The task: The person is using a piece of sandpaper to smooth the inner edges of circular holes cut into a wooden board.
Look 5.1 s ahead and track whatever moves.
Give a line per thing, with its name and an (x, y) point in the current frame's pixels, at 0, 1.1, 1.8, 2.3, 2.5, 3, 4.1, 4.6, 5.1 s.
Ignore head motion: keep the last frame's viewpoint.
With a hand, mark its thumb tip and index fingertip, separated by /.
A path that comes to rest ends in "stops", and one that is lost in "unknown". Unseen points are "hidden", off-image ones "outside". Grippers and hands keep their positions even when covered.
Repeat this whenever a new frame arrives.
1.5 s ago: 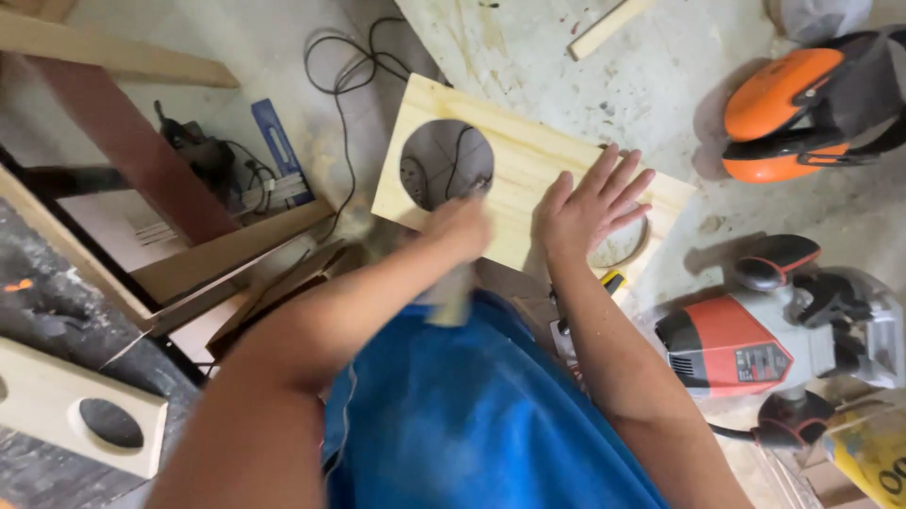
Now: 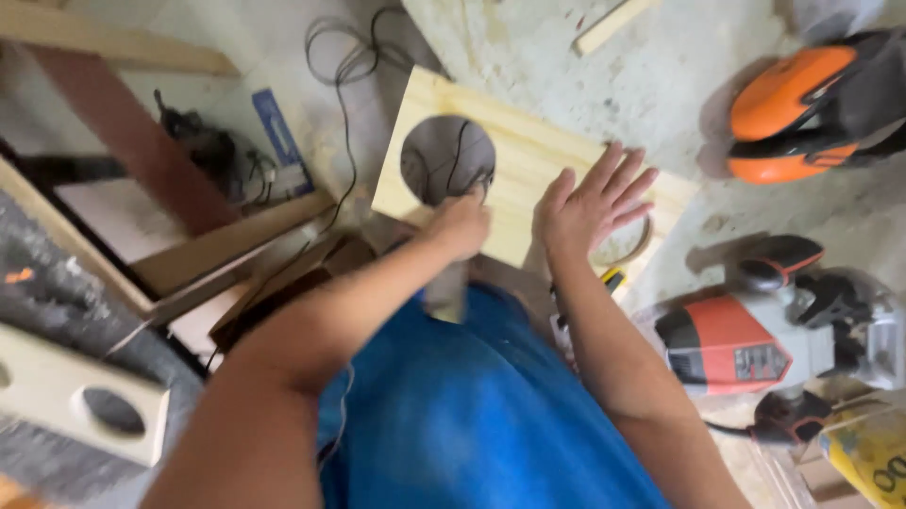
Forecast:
folded strip of sandpaper: (449, 280) (380, 269) (345, 243) (344, 250) (365, 251) (366, 257) (425, 271) (470, 255) (453, 252)
left hand: (483, 209)/(478, 197) (445, 217)/(467, 196) (436, 207)/(459, 198) (431, 217)/(454, 211) (456, 206)/(460, 211) (459, 221)/(460, 222) (482, 199)/(482, 185) (494, 195)/(493, 180) (487, 199)/(485, 191)

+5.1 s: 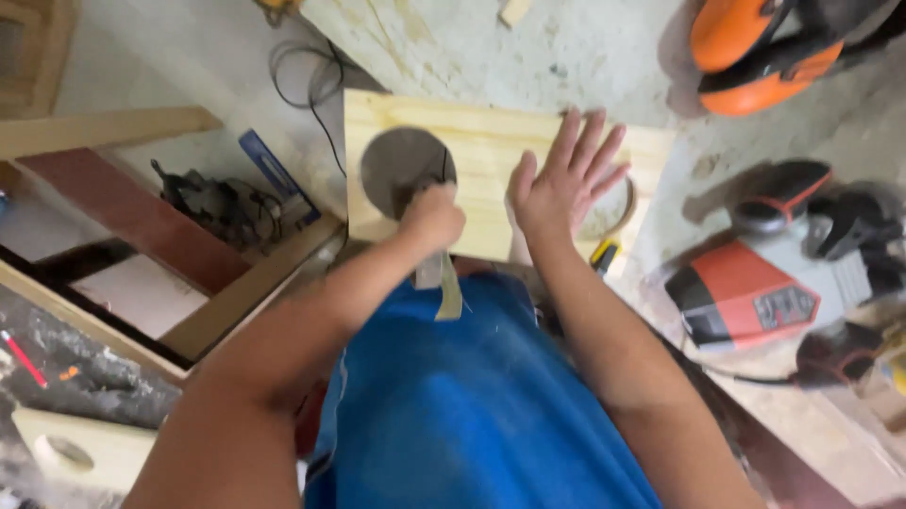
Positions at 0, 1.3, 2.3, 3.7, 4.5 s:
folded strip of sandpaper: (436, 269) (378, 292) (437, 272) (442, 252) (383, 310)
left hand: (454, 210)/(454, 199) (423, 239)/(419, 244) (455, 215)/(455, 220) (455, 194)/(448, 181) (420, 234)/(416, 227)

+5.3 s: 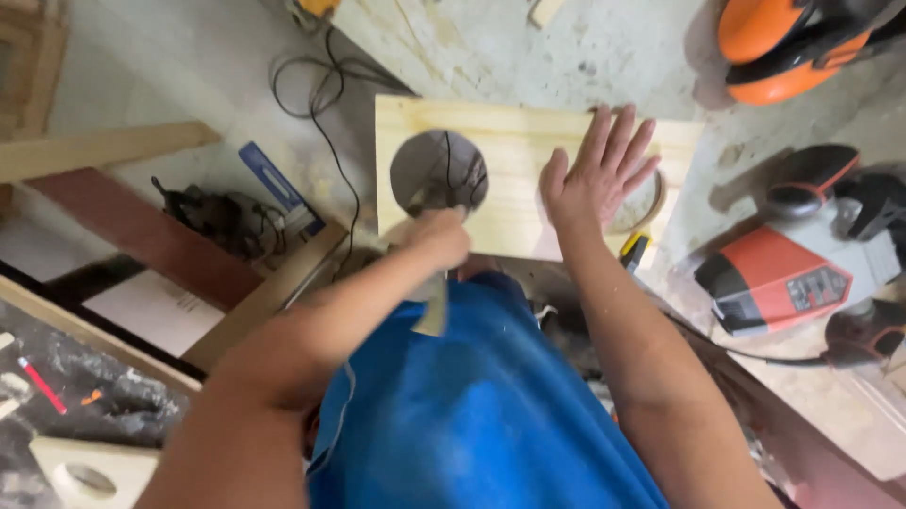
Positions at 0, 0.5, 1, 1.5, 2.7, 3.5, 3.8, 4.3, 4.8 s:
folded strip of sandpaper: (432, 290) (423, 323) (340, 229) (281, 270) (370, 265) (495, 277) (475, 290) (478, 290) (478, 282)
left hand: (454, 234)/(461, 215) (459, 262)/(474, 252) (346, 240)/(338, 210) (283, 284)/(282, 244) (398, 271)/(411, 256) (489, 200)/(500, 209) (481, 214)/(484, 213) (482, 232)/(474, 195) (482, 228)/(478, 191)
right hand: (555, 153)/(605, 107) (550, 157)/(601, 109) (395, 340)/(378, 284) (404, 264)/(423, 228) (501, 143)/(531, 83) (510, 138)/(532, 73) stops

